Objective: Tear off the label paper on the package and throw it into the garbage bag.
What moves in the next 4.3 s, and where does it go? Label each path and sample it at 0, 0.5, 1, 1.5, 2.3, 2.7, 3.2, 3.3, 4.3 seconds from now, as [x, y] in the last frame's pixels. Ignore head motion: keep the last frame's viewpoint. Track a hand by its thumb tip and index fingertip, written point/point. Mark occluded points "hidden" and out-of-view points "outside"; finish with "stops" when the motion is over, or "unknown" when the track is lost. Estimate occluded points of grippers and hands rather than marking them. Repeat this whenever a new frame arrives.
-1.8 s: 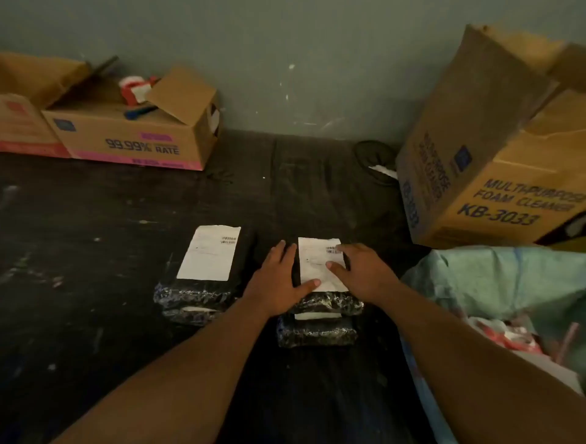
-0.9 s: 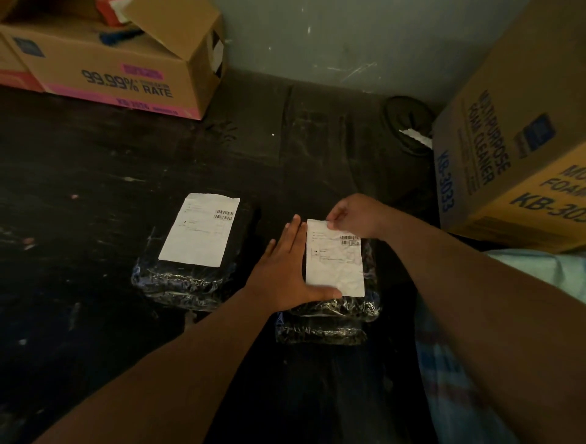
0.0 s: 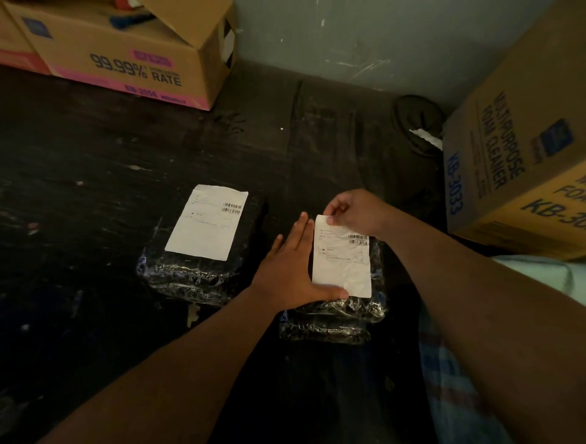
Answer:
black plastic-wrapped package: [341, 273] [342, 273] [341, 272] [341, 274] [339, 273] [339, 274] [339, 270] [342, 269] [345, 284]
white shipping label: [342, 256] [341, 255] [341, 254] [342, 256] [342, 254] [342, 255] [342, 247] [345, 250] [380, 251]
left hand: [347, 293]/[311, 216] [345, 294]/[311, 216] [346, 302]/[309, 216] [345, 304]/[310, 215] [340, 310]/[312, 220] [340, 312]/[311, 220] [344, 306]/[316, 217] [345, 304]/[317, 216] [340, 314]/[318, 226]
right hand: [328, 222]/[324, 218] [351, 227]/[345, 225] [348, 221]/[345, 219] [346, 217]/[343, 218] [359, 189]/[352, 191] [332, 221]/[335, 207] [338, 207]/[338, 207] [342, 211]/[340, 208] [418, 209]/[406, 204]

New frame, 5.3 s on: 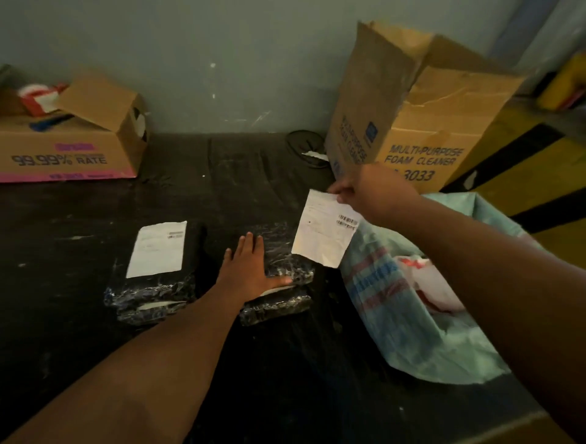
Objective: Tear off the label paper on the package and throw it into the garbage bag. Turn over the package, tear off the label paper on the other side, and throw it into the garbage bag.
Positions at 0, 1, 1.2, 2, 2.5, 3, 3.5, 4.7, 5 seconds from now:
black plastic-wrapped package: [277, 256] [289, 259] [289, 259] [289, 259] [289, 259] [289, 259] [269, 254] [276, 314] [286, 373]
white shipping label: [326, 228] [543, 242] [535, 234] [515, 247] [462, 261] stops
left hand: [292, 276]/[260, 232] [443, 288]/[412, 261] [442, 289]/[413, 259] [442, 288]/[414, 259] [447, 291]/[415, 255] [308, 252]/[282, 223] [266, 258]/[238, 235] [238, 377]/[214, 344] [230, 385]/[211, 353]
right hand: [340, 194]/[327, 188] outside outside outside/[579, 218] [542, 214]/[543, 210] [344, 229]/[344, 214] [278, 250]/[288, 228] [300, 313]/[302, 290] [310, 375]/[311, 345]

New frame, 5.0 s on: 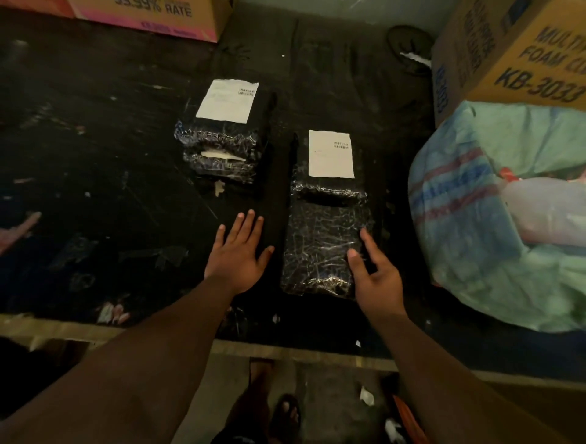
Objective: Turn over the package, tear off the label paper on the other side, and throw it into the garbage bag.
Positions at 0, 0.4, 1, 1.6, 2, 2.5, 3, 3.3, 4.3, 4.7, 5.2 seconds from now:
black plastic-wrapped package: [325, 249] [319, 253] [326, 272] stops
white shipping label: [331, 154] [331, 154] [331, 154] [331, 154] [329, 152] [326, 146] [328, 152] [326, 153] [326, 146] [338, 142] [394, 86]
left hand: [270, 245]/[258, 215] [270, 242]/[260, 212] [321, 186]/[294, 146] [326, 193]/[303, 132] [323, 193]/[302, 135] [323, 195]/[302, 136] [323, 196]/[302, 136] [322, 196]/[302, 136] [325, 197]/[303, 138] [324, 196]/[303, 137] [327, 194]/[307, 132]
right hand: [350, 253]/[359, 230] [340, 256]/[351, 233] [343, 161]/[343, 156] [328, 124]/[327, 118] [326, 130]/[326, 132] [326, 120]/[323, 123] [330, 128]/[327, 129] [331, 129]/[326, 130] [332, 126]/[330, 131] [347, 111]/[344, 113] [404, 58]/[394, 51]

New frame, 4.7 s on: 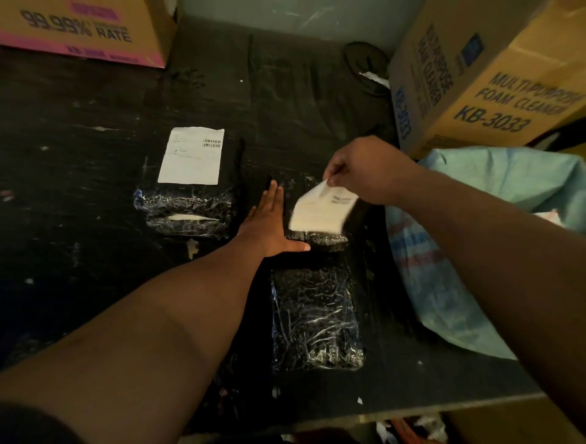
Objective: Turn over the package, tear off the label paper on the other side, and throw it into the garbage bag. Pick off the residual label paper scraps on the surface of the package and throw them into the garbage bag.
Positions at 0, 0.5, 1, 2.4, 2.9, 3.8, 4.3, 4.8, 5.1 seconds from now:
white shipping label: [322, 209] [379, 161] outside outside hidden hidden hidden hidden hidden
left hand: [308, 249]/[278, 185] [312, 248]/[283, 181] [472, 225]/[445, 199] [511, 239]/[482, 214] [379, 203]/[354, 174] [310, 214]/[283, 174] stops
right hand: [329, 178]/[325, 178] [387, 134]/[374, 123] outside outside [500, 163]/[495, 171] [302, 180]/[296, 179] [296, 178]/[293, 179] stops

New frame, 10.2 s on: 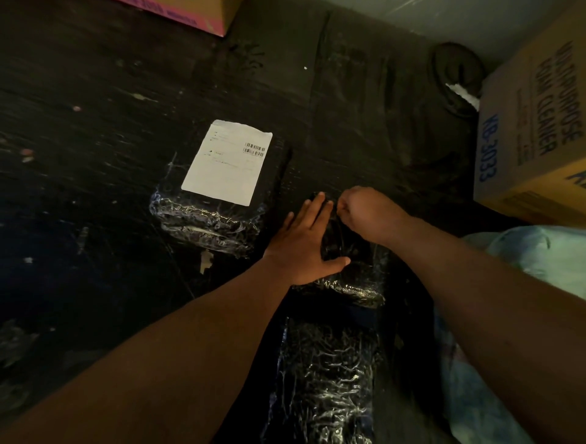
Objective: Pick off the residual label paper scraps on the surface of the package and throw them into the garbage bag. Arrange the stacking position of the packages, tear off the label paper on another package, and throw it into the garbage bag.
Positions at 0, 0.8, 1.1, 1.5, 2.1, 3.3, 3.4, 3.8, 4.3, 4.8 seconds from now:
black plastic-wrapped package: [347, 252] [348, 252] [347, 249] [346, 248] [330, 235] [330, 235] [330, 235] [335, 236] [336, 236] [342, 287]
left hand: [348, 259]/[329, 199] [347, 259]/[329, 199] [347, 260]/[330, 200] [348, 260]/[330, 199] [474, 288]/[461, 233] [402, 330]/[379, 270] [328, 318]/[306, 271] [259, 357]/[247, 306] stops
right hand: [341, 208]/[343, 211] [340, 213]/[343, 217] [356, 210]/[358, 224] [370, 242]/[366, 251] [547, 300]/[573, 326] [524, 332]/[516, 302] [438, 318]/[439, 288] [356, 274]/[378, 246] [349, 253]/[378, 225] [374, 347]/[403, 305]

